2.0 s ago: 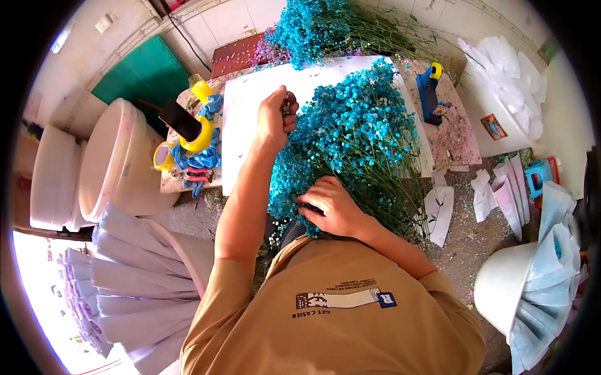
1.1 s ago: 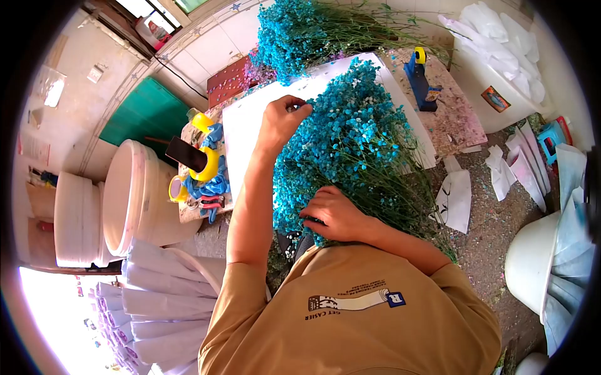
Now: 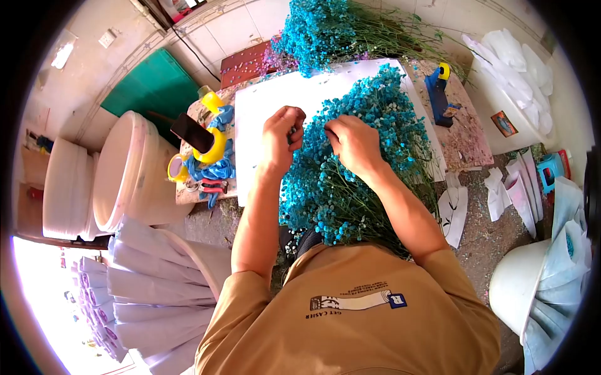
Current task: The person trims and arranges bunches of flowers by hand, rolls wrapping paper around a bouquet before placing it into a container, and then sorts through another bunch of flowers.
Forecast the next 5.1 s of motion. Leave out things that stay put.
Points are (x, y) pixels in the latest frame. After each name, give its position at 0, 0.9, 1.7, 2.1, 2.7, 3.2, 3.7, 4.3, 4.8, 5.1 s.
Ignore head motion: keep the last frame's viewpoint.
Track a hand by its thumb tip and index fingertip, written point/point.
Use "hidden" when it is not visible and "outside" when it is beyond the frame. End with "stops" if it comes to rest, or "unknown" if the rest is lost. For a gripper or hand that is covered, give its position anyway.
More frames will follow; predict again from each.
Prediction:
bunch of blue baby's breath: (357, 161) (360, 159) (364, 158) (369, 154) (377, 157) (370, 158) (368, 157) (364, 155) (356, 165) (357, 160)
handful of white flower sprigs: (292, 133) hidden (325, 100) (330, 103) (339, 110) hidden hidden (308, 84) (265, 239) hidden
left hand: (301, 110)/(305, 116) (327, 121)/(325, 117) (337, 96)/(339, 98) (354, 111)/(350, 107) (351, 91)/(355, 95) (366, 133)/(367, 124) (355, 112)/(351, 113) (317, 85)/(318, 92) (259, 240)/(260, 230) (315, 222)/(307, 201)
right hand: (332, 133)/(333, 131) (335, 139)/(334, 136) (336, 147)/(333, 140) (337, 153)/(337, 145) (422, 121)/(422, 116) (384, 159)/(386, 153) (371, 151)/(372, 147) (364, 131)/(369, 131) (434, 111)/(435, 106) (394, 139)/(391, 124)

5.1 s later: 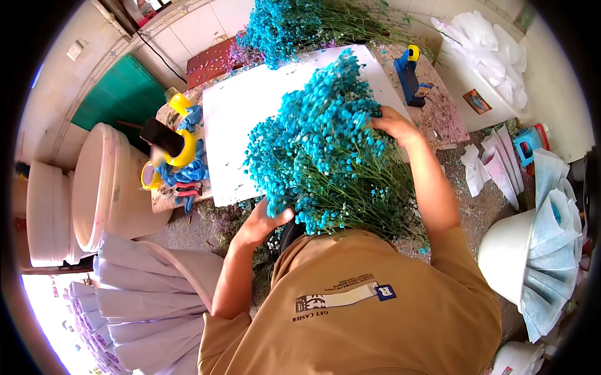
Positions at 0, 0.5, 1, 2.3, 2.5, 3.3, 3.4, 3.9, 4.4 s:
bunch of blue baby's breath: (331, 146) (347, 122) (341, 123) (345, 133) (340, 133) (343, 131) (340, 132) (336, 129) (325, 133)
handful of white flower sprigs: hidden hidden hidden (240, 152) (184, 184) (306, 226) (340, 212) (330, 195) hidden
left hand: (294, 213)/(284, 193) (280, 168)/(275, 155) (341, 175)/(340, 167) (220, 138)/(231, 137) (170, 159)/(186, 151) (314, 182)/(315, 195) (359, 192)/(354, 193) (354, 184)/(348, 185) (323, 194)/(332, 180)
right hand: (367, 121)/(362, 107) (391, 131)/(391, 111) (396, 116)/(394, 113) (398, 121)/(397, 113) (396, 123)/(396, 113) (389, 125)/(387, 115) (391, 123)/(390, 115) (383, 126)/(388, 114) (340, 146)/(335, 132)

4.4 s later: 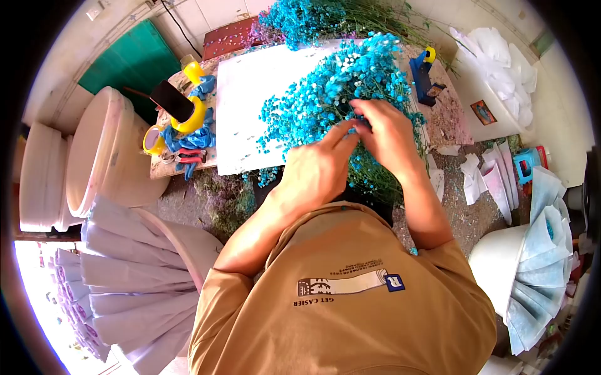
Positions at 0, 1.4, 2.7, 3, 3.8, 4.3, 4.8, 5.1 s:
handful of white flower sprigs: hidden (339, 111) (321, 131) hidden hidden hidden (315, 86) (233, 136)
left hand: (341, 162)/(351, 149) (355, 111)/(353, 110) (332, 134)/(331, 127) (353, 120)/(352, 106) (341, 105)/(335, 101) (344, 106)/(339, 106) (326, 86)/(324, 85) (227, 110)/(233, 105)
right hand: (361, 119)/(358, 104) (367, 119)/(370, 112) (384, 101)/(380, 98) (378, 99)/(374, 97) (353, 103)/(356, 96) (359, 100)/(359, 95) stops

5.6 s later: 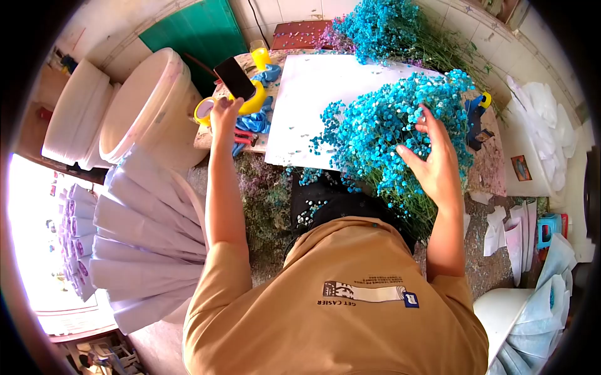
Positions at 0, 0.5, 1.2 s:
black smartphone: (235, 80) (233, 72) (228, 91)
left hand: (244, 100)/(237, 102) (253, 81)/(223, 86) (253, 97)/(232, 95)
right hand: (405, 148)/(423, 110) (447, 162)/(458, 133) (391, 156)/(382, 141)

